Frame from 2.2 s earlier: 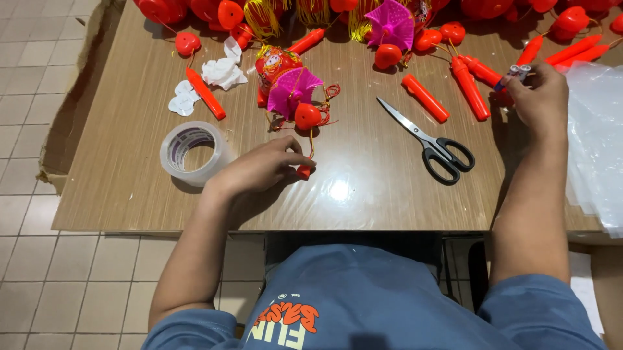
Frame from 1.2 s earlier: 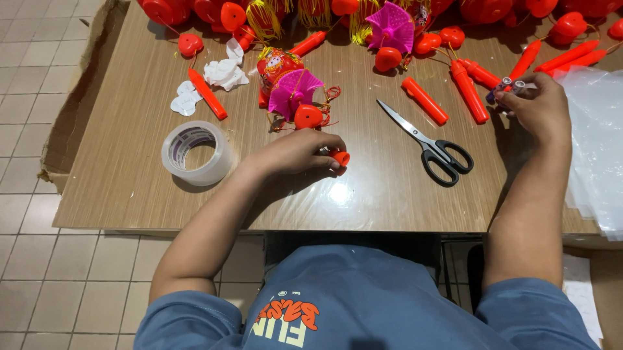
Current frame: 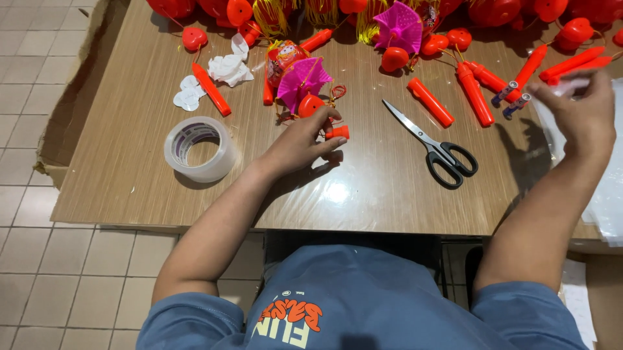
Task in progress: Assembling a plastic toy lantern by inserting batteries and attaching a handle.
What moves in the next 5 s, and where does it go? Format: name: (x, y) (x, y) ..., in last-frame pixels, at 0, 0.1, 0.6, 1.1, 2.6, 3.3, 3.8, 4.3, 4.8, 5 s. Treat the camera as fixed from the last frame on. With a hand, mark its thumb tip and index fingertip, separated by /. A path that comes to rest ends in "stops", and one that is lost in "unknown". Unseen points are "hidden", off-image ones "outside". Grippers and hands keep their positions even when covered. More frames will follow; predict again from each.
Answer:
red toy lantern with pink canopy: (297, 76) (298, 74) (296, 71) (298, 67) stops
red plastic handle tube: (430, 102) (430, 102) (424, 78) (365, 110) (362, 111) (367, 112) stops
left hand: (344, 140)/(339, 123) (344, 137)/(339, 133) (332, 117)/(335, 101) (331, 114)/(332, 108) (331, 112)/(328, 118) (332, 119)/(333, 102) (330, 117)/(332, 101) stops
right hand: (531, 86)/(569, 82) (515, 73)/(546, 60) (422, 98)/(431, 83) (367, 123)/(363, 102) (360, 123)/(358, 103) (369, 125)/(370, 105) (370, 124)/(378, 104) (371, 116)/(377, 95) (373, 108)/(375, 109) (377, 99)/(383, 121)

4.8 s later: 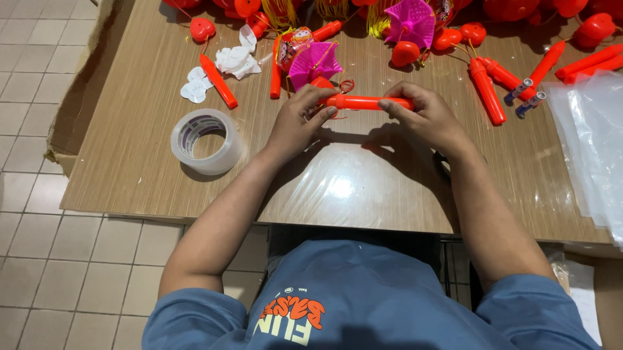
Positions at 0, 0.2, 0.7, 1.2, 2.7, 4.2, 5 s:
red toy lantern with pink canopy: (308, 58) (308, 57) (307, 59) (307, 58) (306, 64) (345, 118) (361, 142)
red plastic handle tube: (377, 103) (375, 106) (375, 107) (373, 106) (394, 107) (394, 81) (389, 126)
crumpled white tissue: (237, 60) (237, 60) (237, 60) (237, 60) (249, 53) (309, 76) (374, 118)
left hand: (335, 108)/(339, 91) (335, 109)/(339, 92) (338, 111)/(340, 93) (335, 109)/(338, 91) (260, 50)/(247, 30) (321, 85)/(307, 67) (380, 119)/(369, 107)
right hand: (381, 104)/(383, 106) (385, 95)/(390, 119) (389, 93)/(386, 117) (385, 104)/(381, 109) (392, 120)/(403, 101) (401, 108)/(406, 87) (372, 138)/(385, 116)

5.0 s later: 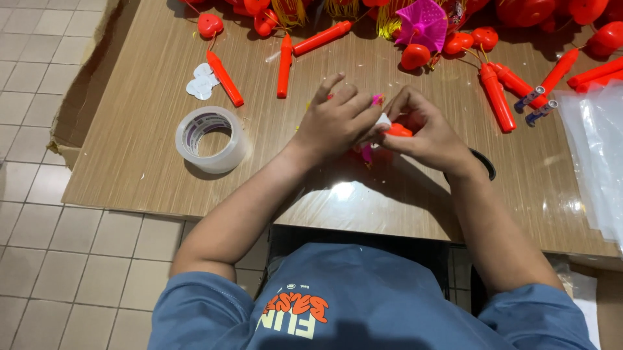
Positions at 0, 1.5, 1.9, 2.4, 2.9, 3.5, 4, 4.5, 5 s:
red toy lantern with pink canopy: (366, 146) (339, 138) (336, 138) (355, 145) (358, 144) (346, 139) stops
red plastic handle tube: (395, 130) (355, 122) (358, 114) (385, 109) (387, 103) (372, 109) (376, 104) (375, 99) (374, 86)
crumpled white tissue: (381, 122) (318, 110) (318, 109) (377, 109) (372, 105) (355, 104) (362, 102) (352, 100) (344, 95)
left hand: (386, 123)/(376, 111) (331, 88)/(311, 116) (336, 88)/(319, 109) (370, 103)/(368, 101) (380, 108)/(378, 107) (351, 99)/(340, 105) (358, 97)/(349, 100) (356, 100)/(340, 103) (340, 95)/(337, 105)
right hand: (377, 142)/(392, 121) (382, 120)/(370, 128) (377, 124)/(373, 111) (375, 117)/(374, 107) (403, 89)/(391, 121) (407, 83)/(393, 124) (386, 109)/(387, 91) (406, 95)/(409, 80) (379, 110)/(382, 96)

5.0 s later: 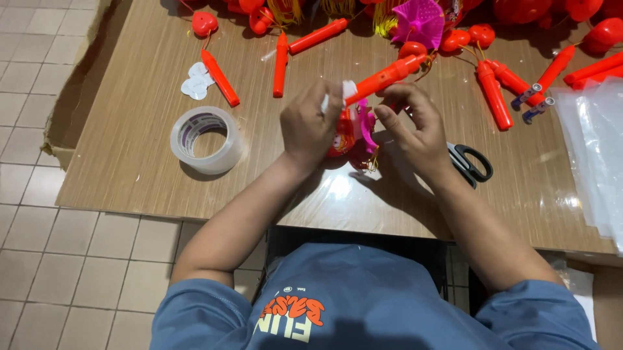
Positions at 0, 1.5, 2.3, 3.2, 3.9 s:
red toy lantern with pink canopy: (347, 134) (337, 129) (335, 135) stops
red plastic handle tube: (372, 85) (372, 119) (374, 134) (384, 130) (385, 130)
crumpled white tissue: (342, 93) (349, 99) (345, 109) (352, 106) (355, 95)
left hand: (338, 93)/(335, 104) (348, 92)/(336, 101) (341, 98)/(324, 112) (350, 104)/(344, 95) (363, 113)/(366, 89)
right hand: (377, 108)/(381, 94) (384, 112)/(368, 119) (382, 120)/(362, 140) (388, 111)/(374, 142) (387, 113)/(362, 130)

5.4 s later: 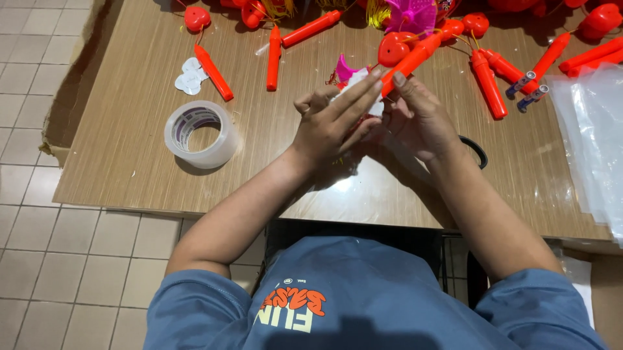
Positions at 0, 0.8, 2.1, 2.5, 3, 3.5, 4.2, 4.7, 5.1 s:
red toy lantern with pink canopy: (349, 83) (346, 111) (351, 112) (348, 110) (346, 97) (345, 88) (348, 84) (356, 82) (354, 81)
red plastic handle tube: (395, 75) (371, 86) (377, 91) (386, 151) (386, 159) (365, 133) (360, 131) (358, 130) (358, 138)
crumpled white tissue: (362, 89) (334, 70) hidden (335, 90) hidden hidden hidden hidden hidden
left hand: (374, 118)/(381, 88) (337, 83)/(329, 59) (357, 103)/(335, 111) (335, 98)/(344, 71) (358, 122)/(349, 121) (350, 105)/(335, 111) (344, 102)/(330, 113) stops
right hand: (398, 76)/(381, 77) (387, 88)/(372, 78) (386, 89)/(375, 79) (375, 135)/(370, 142) (370, 152)/(354, 151) (348, 146)/(342, 113) (347, 144)/(341, 118) (349, 138)/(341, 121) (350, 128)/(334, 131)

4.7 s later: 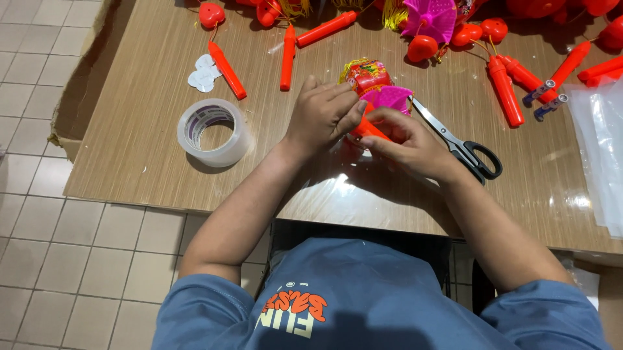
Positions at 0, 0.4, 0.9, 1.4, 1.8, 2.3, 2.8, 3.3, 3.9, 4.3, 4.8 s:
red plastic handle tube: (374, 133) (374, 142) (383, 118) (399, 126) (400, 114) (405, 100) (402, 130) (421, 113) (410, 126) (406, 158) (409, 159)
crumpled white tissue: hidden hidden (342, 66) (410, 94) (408, 102) (408, 122) (329, 77) (341, 94) (350, 110) (358, 104) (371, 96)
left hand: (365, 106)/(347, 114) (364, 103)/(346, 114) (356, 95)/(360, 83) (395, 130)/(414, 106) (398, 137)/(413, 121) (398, 148)/(412, 140) (336, 79)/(337, 69) (364, 102)/(352, 53) (366, 113)/(374, 69) (378, 114)/(394, 92) (365, 116)/(370, 104)
right hand: (364, 141)/(357, 124) (366, 131)/(349, 133) (374, 123)/(372, 113) (409, 105)/(389, 94) (412, 95)/(383, 99) (412, 89)/(371, 98) (390, 130)/(389, 110) (410, 105)/(414, 94) (407, 98)/(412, 83) (419, 100)/(374, 88) (405, 99)/(374, 104)

